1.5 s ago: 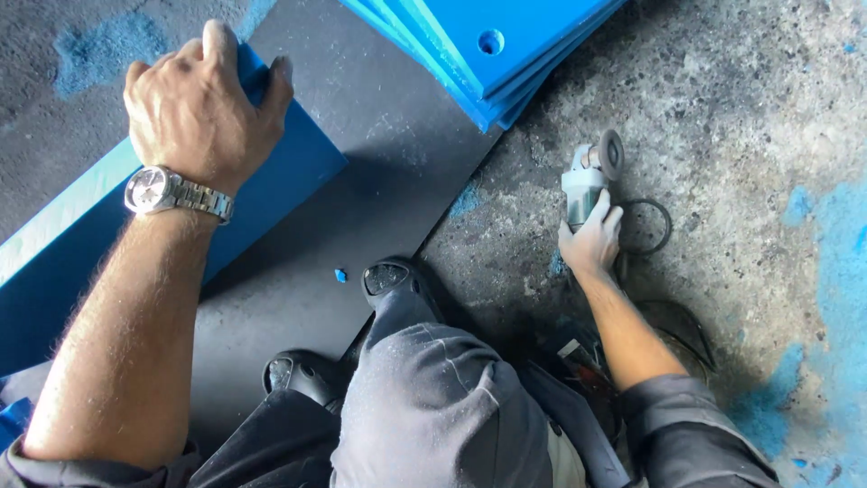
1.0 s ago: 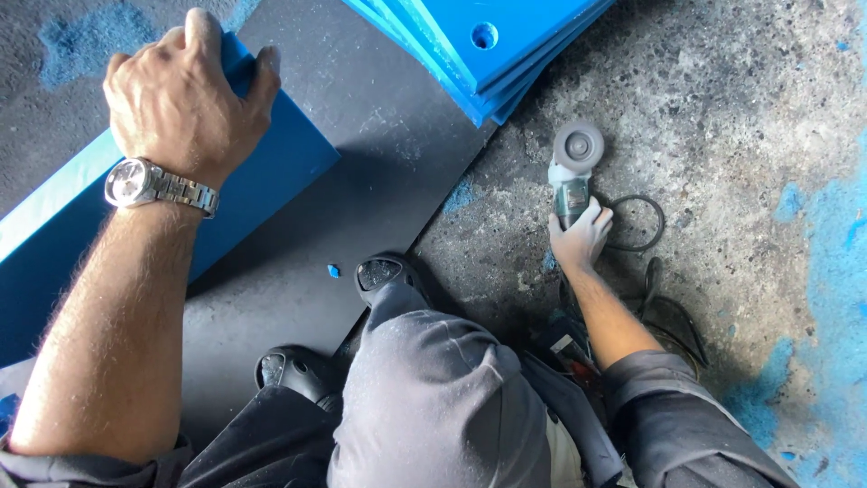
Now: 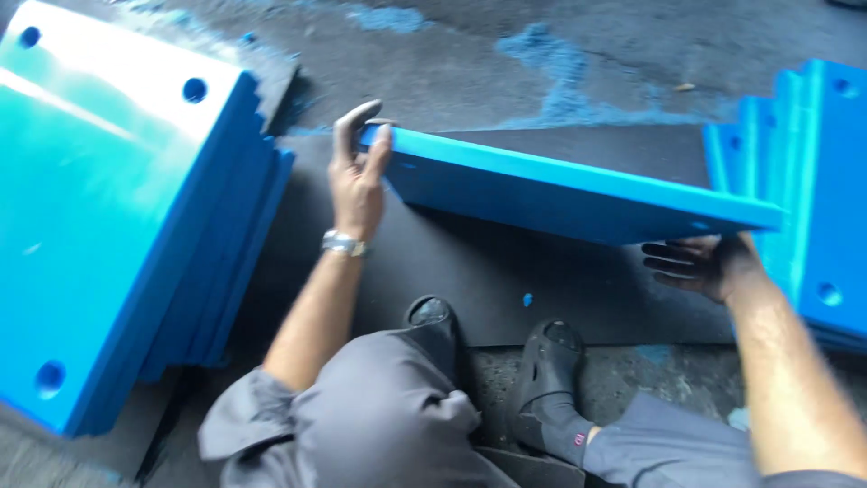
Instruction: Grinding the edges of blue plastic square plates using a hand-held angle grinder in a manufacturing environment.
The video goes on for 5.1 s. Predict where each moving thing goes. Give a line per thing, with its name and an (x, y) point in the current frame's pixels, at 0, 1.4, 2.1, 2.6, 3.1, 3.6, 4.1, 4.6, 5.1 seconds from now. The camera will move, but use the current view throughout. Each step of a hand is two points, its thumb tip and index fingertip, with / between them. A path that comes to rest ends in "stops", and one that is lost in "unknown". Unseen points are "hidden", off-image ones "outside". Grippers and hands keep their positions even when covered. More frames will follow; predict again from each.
blue plastic plate: (562, 197) outside outside (318, 163) stops
blue plastic plate: (843, 197) (843, 197) (843, 197) (843, 197) outside outside (758, 242) (638, 233) (565, 212)
left hand: (379, 130)/(379, 110) outside (49, 455)/outside (425, 285)/(415, 267) (603, 247)/(576, 221) (549, 244)/(523, 231) (678, 182)/(646, 155) (432, 162)/(423, 144) (490, 152)/(451, 117)
right hand: (711, 213)/(665, 243) (264, 132)/(270, 90) (264, 177)/(273, 141) (623, 245)/(628, 221) (734, 312)/(794, 295) (745, 353)/(799, 326) unknown

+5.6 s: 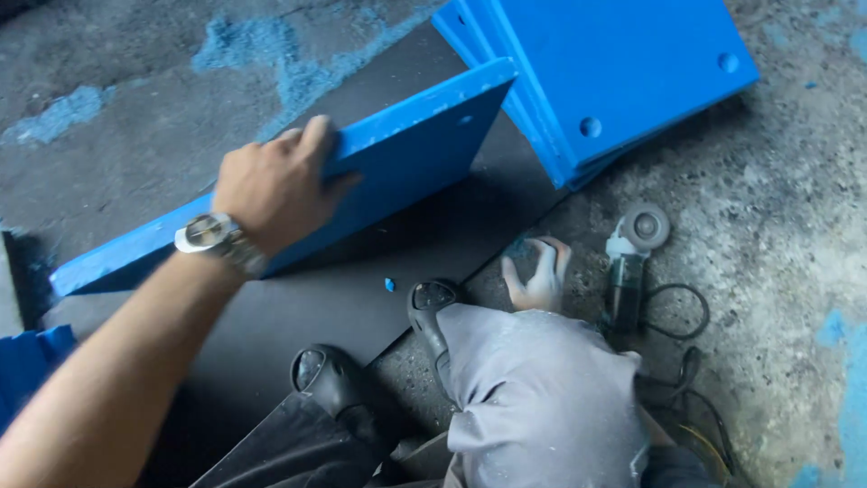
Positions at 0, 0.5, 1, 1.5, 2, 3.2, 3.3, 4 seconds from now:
blue plastic plate: (339, 190) (365, 192) (345, 197) (336, 213) (318, 213) (321, 215) (316, 216) (311, 217)
angle grinder: (627, 271) (649, 280) (627, 251) (840, 134) (622, 227) (605, 201) (599, 200) (556, 222)
left hand: (353, 181)/(313, 150) (327, 205)/(276, 187) (316, 210)/(264, 189) (324, 221)/(277, 201) (324, 228)/(278, 202) stops
right hand: (512, 255)/(538, 237) (599, 282)/(643, 276) (601, 274)/(628, 275) (794, 192)/(772, 120) (650, 259)/(586, 205) (608, 195)/(578, 190) (602, 198)/(575, 192) (565, 225)/(542, 213)

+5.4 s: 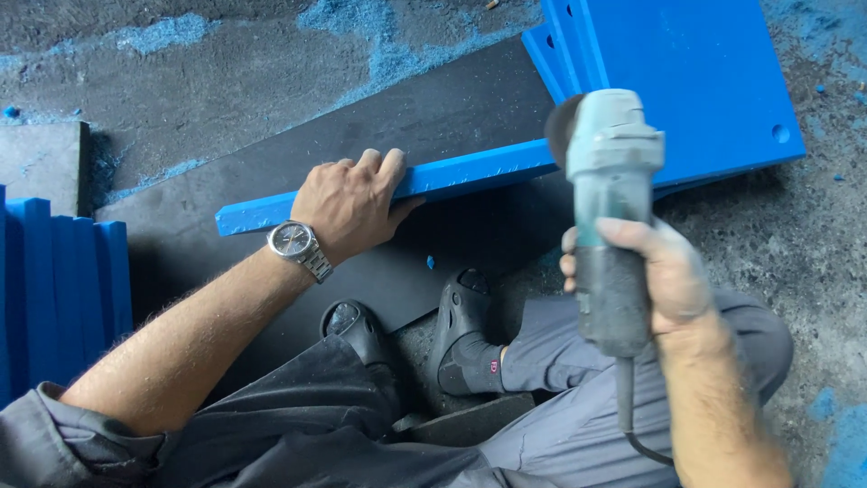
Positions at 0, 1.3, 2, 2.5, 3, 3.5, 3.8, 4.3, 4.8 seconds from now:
blue plastic plate: (440, 179) (438, 175) (416, 181) (405, 178) (417, 182) (419, 185) (424, 182) (433, 178) (432, 182)
angle grinder: (612, 220) (590, 232) (520, 236) (476, 257) (352, 265) (313, 285) (346, 280) (352, 272) (346, 285)
left hand: (415, 204)/(382, 174) (304, 209)/(255, 187) (301, 220)/(257, 197) (299, 211)/(256, 186) stops
right hand: (608, 225)/(580, 219) (592, 223)/(559, 219) (517, 231)/(494, 225) (467, 256)/(446, 257) (340, 270)/(343, 262) (299, 281)/(305, 274) (320, 276)/(324, 266) (331, 274)/(332, 264) (324, 285)/(329, 274)

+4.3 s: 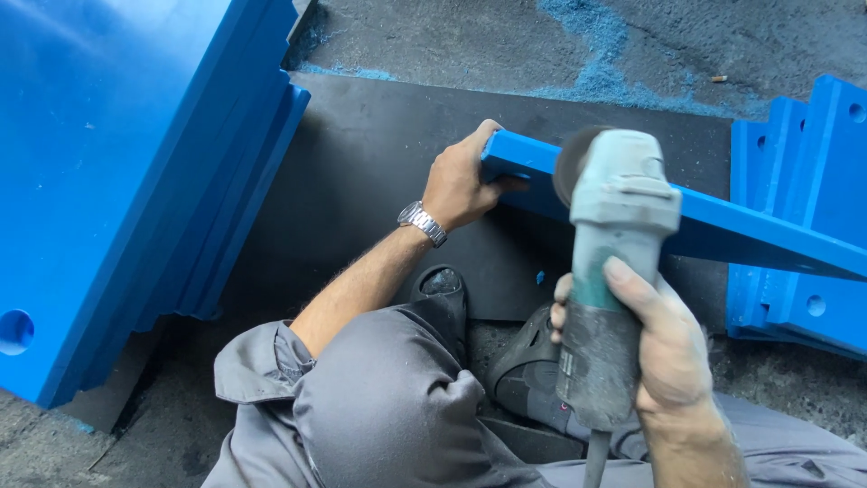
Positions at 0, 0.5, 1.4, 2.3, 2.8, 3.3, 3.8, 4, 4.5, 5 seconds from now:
blue plastic plate: (684, 224) (674, 225) (682, 225) (642, 204) (712, 145) (689, 128) (768, 181) (734, 203) (729, 218) (737, 218)
angle grinder: (612, 274) (597, 282) (571, 282) outside outside outside outside outside outside outside
left hand: (518, 181)/(503, 143) (511, 180)/(501, 141) (505, 181)/(502, 145) (517, 178)/(513, 140) (682, 69)/(676, 20) outside (697, 186)/(711, 132) (631, 205)/(647, 152) (627, 222)/(627, 176) (634, 217)/(639, 170)
right hand: (607, 268)/(576, 254) (592, 274)/(566, 261) (587, 267)/(550, 259) outside outside outside outside outside outside outside

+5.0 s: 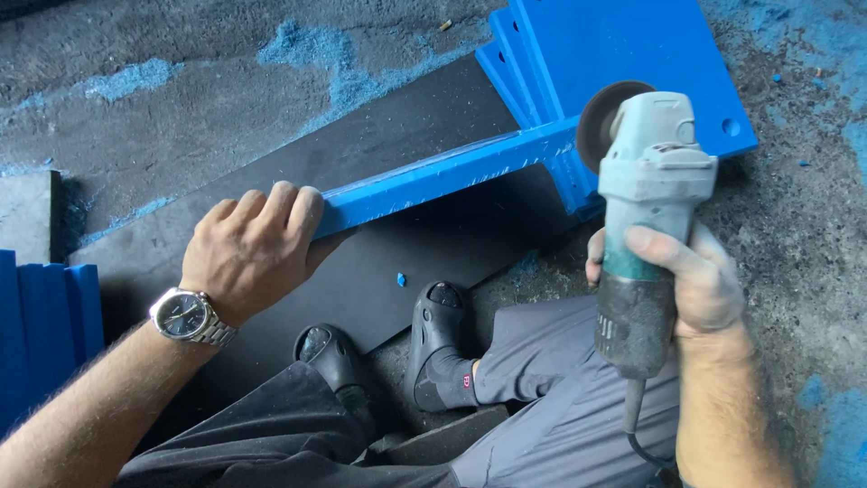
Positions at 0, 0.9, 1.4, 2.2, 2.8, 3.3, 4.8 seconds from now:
blue plastic plate: (420, 184) (424, 176) (444, 177) (427, 162) (437, 172) (444, 165) (443, 179)
angle grinder: (646, 233) (631, 236) (572, 256) (533, 253) (483, 279) (434, 302) (611, 233)
left hand: (338, 239)/(304, 204) (342, 231)/(311, 199) (350, 240)/(316, 198) (307, 234)/(278, 202) (317, 235)/(288, 215) (317, 232)/(289, 208) (314, 242)/(297, 208)
right hand: (642, 232)/(613, 206) (619, 242)/(588, 220) (554, 272)/(533, 236) (516, 254)/(497, 229) (461, 286)/(446, 257) (409, 325)/(404, 288) (628, 199)/(571, 205)

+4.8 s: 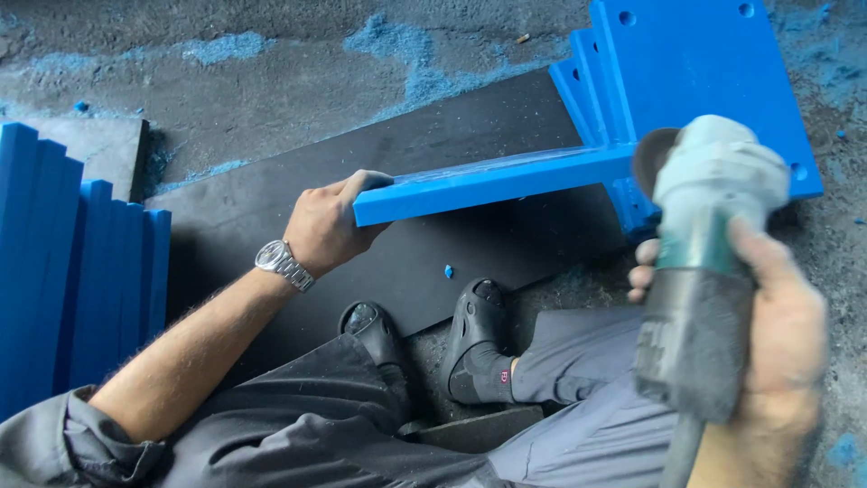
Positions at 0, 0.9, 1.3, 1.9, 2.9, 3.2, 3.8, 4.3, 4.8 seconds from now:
blue plastic plate: (528, 179) (520, 144) (508, 149) (509, 146) (438, 157) (460, 159) (469, 167) (494, 172) (495, 174)
angle grinder: (704, 258) (555, 291) (736, 230) (760, 279) (746, 273) (741, 279) (705, 303) (405, 333) (381, 319)
left hand: (391, 219)/(383, 183) (392, 187)/(372, 153) (392, 188)/(372, 155) (386, 195)/(372, 154) (589, 99)/(574, 62) (558, 126)/(556, 92) (322, 203)/(296, 175) (344, 228)/(330, 205) (342, 233)/(331, 205)
right hand: (735, 225)/(662, 225) (576, 290)/(529, 261) (773, 196)/(696, 191) (790, 259)/(730, 249) (777, 254)/(719, 246) (772, 259)/(716, 250) (719, 289)/(681, 279) (396, 341)/(391, 312) (367, 298)/(363, 290)

